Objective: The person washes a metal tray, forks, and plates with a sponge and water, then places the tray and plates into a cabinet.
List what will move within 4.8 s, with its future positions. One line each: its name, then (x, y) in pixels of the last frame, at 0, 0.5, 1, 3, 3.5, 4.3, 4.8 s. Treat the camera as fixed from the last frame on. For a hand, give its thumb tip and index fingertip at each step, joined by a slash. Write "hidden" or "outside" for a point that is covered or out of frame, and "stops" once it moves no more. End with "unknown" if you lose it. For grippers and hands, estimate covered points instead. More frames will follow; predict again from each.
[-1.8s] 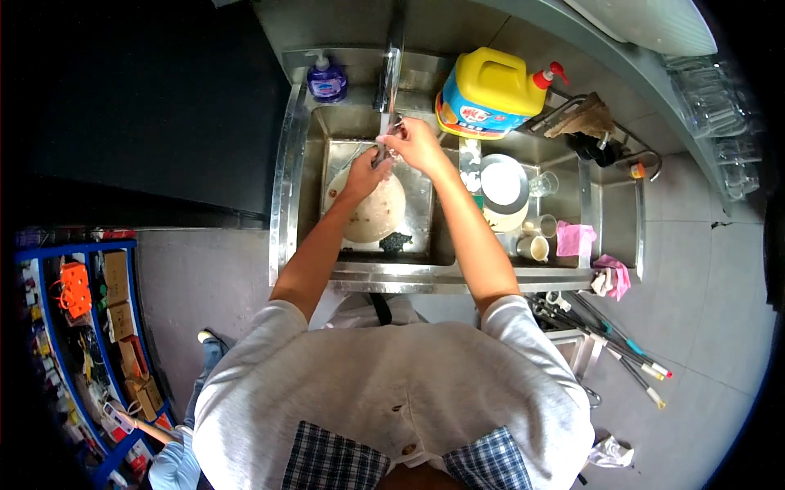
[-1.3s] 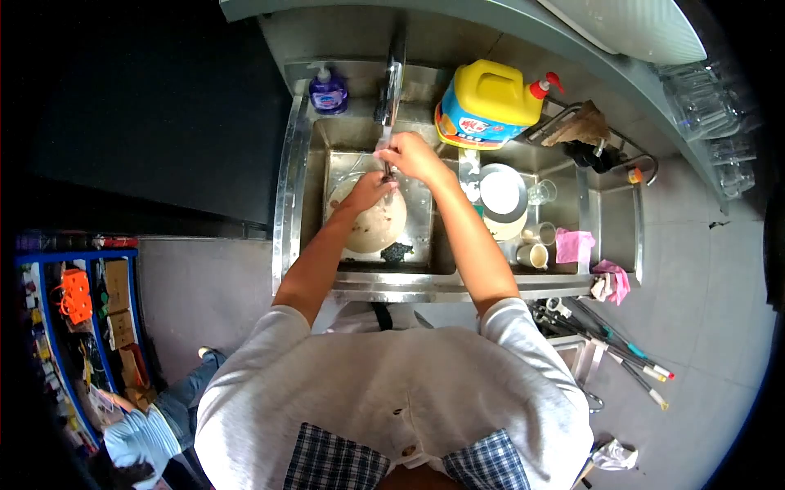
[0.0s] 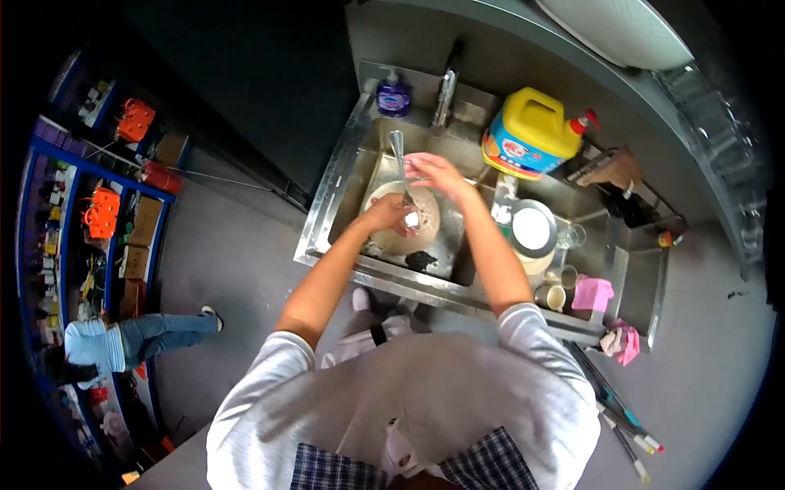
metal fork: (402, 174) (425, 202) (413, 229) (404, 227) (517, 60) hidden hidden
left hand: (415, 209)/(415, 210) (365, 248)/(359, 222) (313, 246)/(309, 229) (268, 346)/(268, 345) (264, 323)/(272, 325) (280, 342)/(276, 338) (269, 348)/(277, 348)
right hand: (417, 156)/(409, 163) (429, 186)/(435, 202) (412, 224)/(419, 229) (426, 195)/(432, 206) (686, 44)/(647, 72) unknown

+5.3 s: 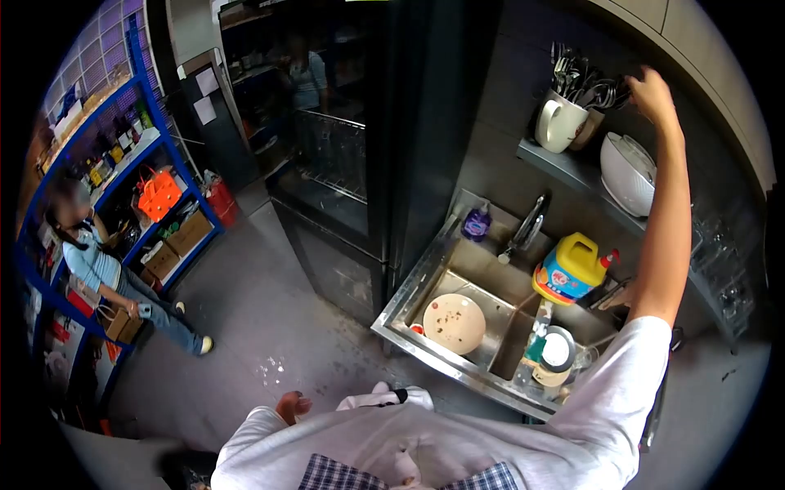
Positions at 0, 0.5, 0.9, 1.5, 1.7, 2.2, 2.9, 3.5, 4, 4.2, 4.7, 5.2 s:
cream plate with red logo: (454, 323) (454, 323) (454, 323) (454, 323) (454, 323) (450, 326) (460, 323) (468, 318) (472, 322) (477, 317) (499, 310) (498, 310)
yellow and green sponge: (535, 348) (535, 348) (535, 348) (542, 345) (560, 358) (555, 373) (551, 348) (559, 375) (554, 371) (534, 346) (482, 297) (515, 315)
left hand: (300, 396)/(306, 399) (325, 345)/(327, 353) (396, 376)/(387, 383) (458, 333)/(451, 338) (434, 326)/(422, 322) (424, 319)/(414, 310) (438, 322)/(430, 312) (450, 312)/(445, 303) (461, 317)/(458, 312) (460, 319)/(459, 311) (476, 315)/(478, 304) (477, 302)/(475, 302)
right hand: (630, 74)/(635, 71) (589, 366)/(591, 358) (552, 369)/(562, 359) (537, 352)/(550, 343) (569, 358)/(566, 349) (566, 370)/(558, 364) (561, 347)/(555, 338) (568, 377)/(563, 363) (565, 375)/(562, 355) (541, 350)/(542, 329) (490, 311)/(488, 295) (512, 321)/(512, 307)

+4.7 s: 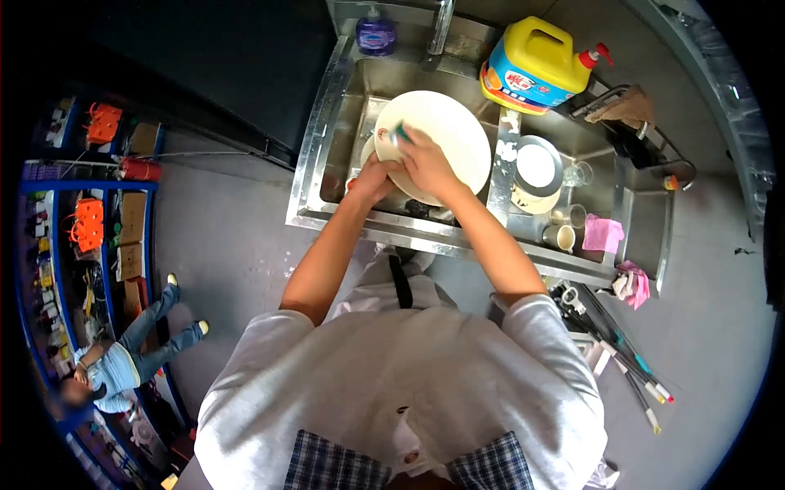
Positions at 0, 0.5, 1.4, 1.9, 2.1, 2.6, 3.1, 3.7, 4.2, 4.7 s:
cream plate with red logo: (433, 146) (432, 146) (443, 152) (443, 160) (435, 147) (442, 132) (435, 140) (446, 156) (471, 173) (505, 179)
yellow and green sponge: (401, 136) (460, 146) (428, 154) (484, 156) (467, 182) (458, 185) (434, 174) (396, 135) (438, 121) (472, 134)
left hand: (398, 166)/(399, 146) (395, 147)/(396, 143) (400, 150)/(401, 147) (405, 159)/(405, 147) (400, 153)/(396, 140) (398, 143)/(395, 132) (455, 201)/(453, 170) (408, 145)/(405, 117) (446, 130)/(440, 111) (486, 141)/(473, 132)
right hand: (415, 155)/(406, 134) (456, 158)/(451, 138) (437, 168)/(434, 143) (490, 177)/(482, 156) (467, 200)/(463, 182) (482, 154)/(480, 142) (460, 168)/(462, 160) (470, 179)/(470, 170) (495, 203)/(495, 194) (537, 190)/(538, 187)

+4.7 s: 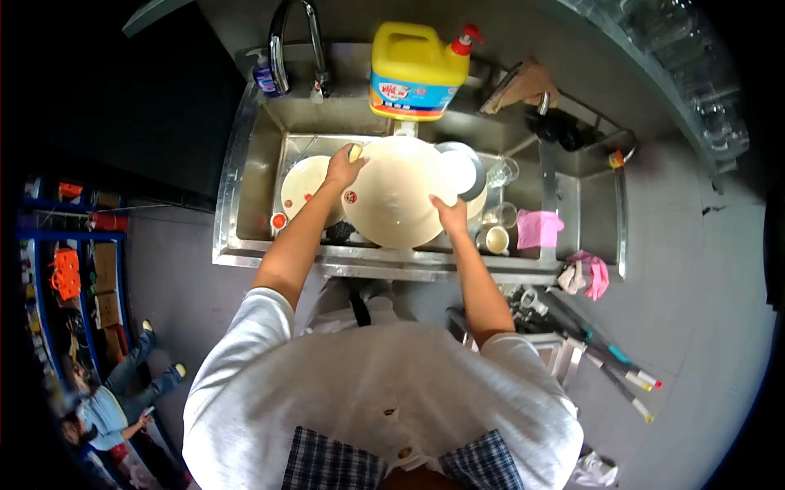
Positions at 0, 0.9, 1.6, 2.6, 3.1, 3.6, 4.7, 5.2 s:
yellow and green sponge: (355, 154) (342, 155) (478, 124) (482, 58) (491, 69) (484, 124) (311, 184) (299, 189)
left hand: (368, 158)/(358, 152) (345, 155)/(341, 147) (475, 92)/(470, 76) (478, 32)/(477, 23) (473, 37)/(475, 21) (514, 133)/(503, 94) (306, 168)/(316, 133) (277, 159)/(344, 154)
right hand: (432, 196)/(436, 192) (440, 185)/(433, 185) (501, 120)/(478, 105) (495, 61)/(492, 48) (505, 82)/(501, 58) (513, 129)/(494, 95) (314, 194)/(310, 157) (310, 198)/(303, 172)

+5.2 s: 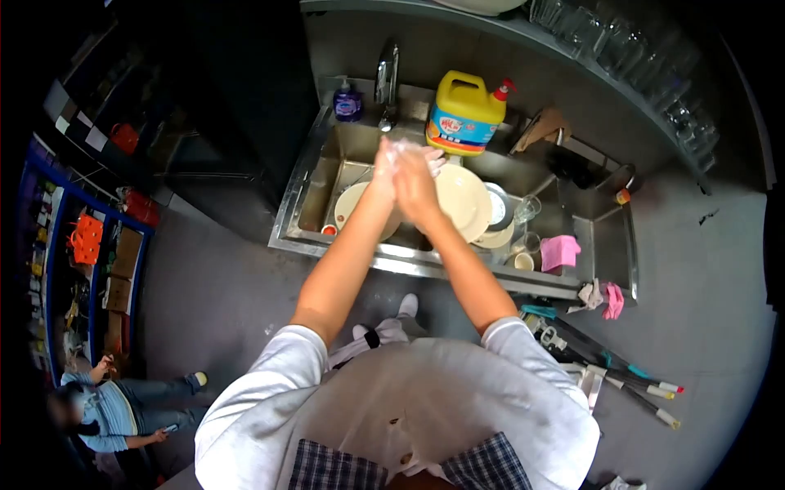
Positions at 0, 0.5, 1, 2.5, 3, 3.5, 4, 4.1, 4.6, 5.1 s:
yellow and green sponge: (400, 159) (400, 141) (429, 137) (435, 195) (475, 190) (436, 168) (465, 175) (436, 182) (425, 184) (427, 205)
left hand: (387, 135)/(432, 143) (390, 122)/(419, 124) (444, 147)/(440, 127) (421, 197)/(415, 195) (412, 206)/(411, 206) (405, 193)/(413, 197) (412, 198)/(412, 202) (412, 196)/(411, 200) (404, 198)/(407, 207) (402, 188)/(410, 199)
right hand: (412, 161)/(408, 145) (406, 153)/(405, 130) (440, 136)/(425, 125) (434, 204)/(436, 190) (454, 205)/(454, 190) (426, 185)/(431, 169) (449, 193)/(455, 175) (429, 198)/(433, 180) (424, 203)/(426, 183) (426, 215)/(424, 196)

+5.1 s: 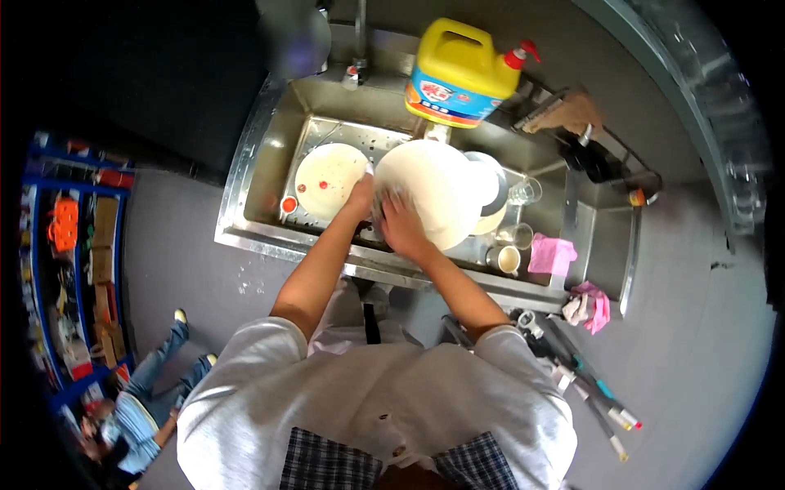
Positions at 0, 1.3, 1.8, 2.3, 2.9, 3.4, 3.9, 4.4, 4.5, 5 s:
cream plate with red logo: (427, 196) (432, 184) (425, 189) (457, 197) (485, 199) (449, 194) (446, 184) (443, 177) (438, 176) (417, 174)
yellow and green sponge: (391, 203) (499, 197) (489, 211) (480, 223) (503, 205) (506, 189) (474, 179) (433, 201) (450, 200) (448, 126)
left hand: (367, 169)/(378, 178) (390, 191)/(388, 177) (387, 216)/(376, 175) (444, 239)/(470, 236) (450, 220)/(464, 198) (447, 196)/(447, 157) (444, 183)/(446, 144) (440, 172)/(435, 130) (433, 167)/(427, 126) (409, 159)/(404, 129)
right hand: (388, 216)/(388, 191) (502, 183)/(483, 172) (468, 208)/(457, 184) (490, 210)/(484, 195) (526, 186)/(502, 188) (498, 193)/(507, 183) (465, 185)/(474, 177) (416, 217)/(438, 195) (433, 209)/(451, 192) (440, 142)/(450, 119)

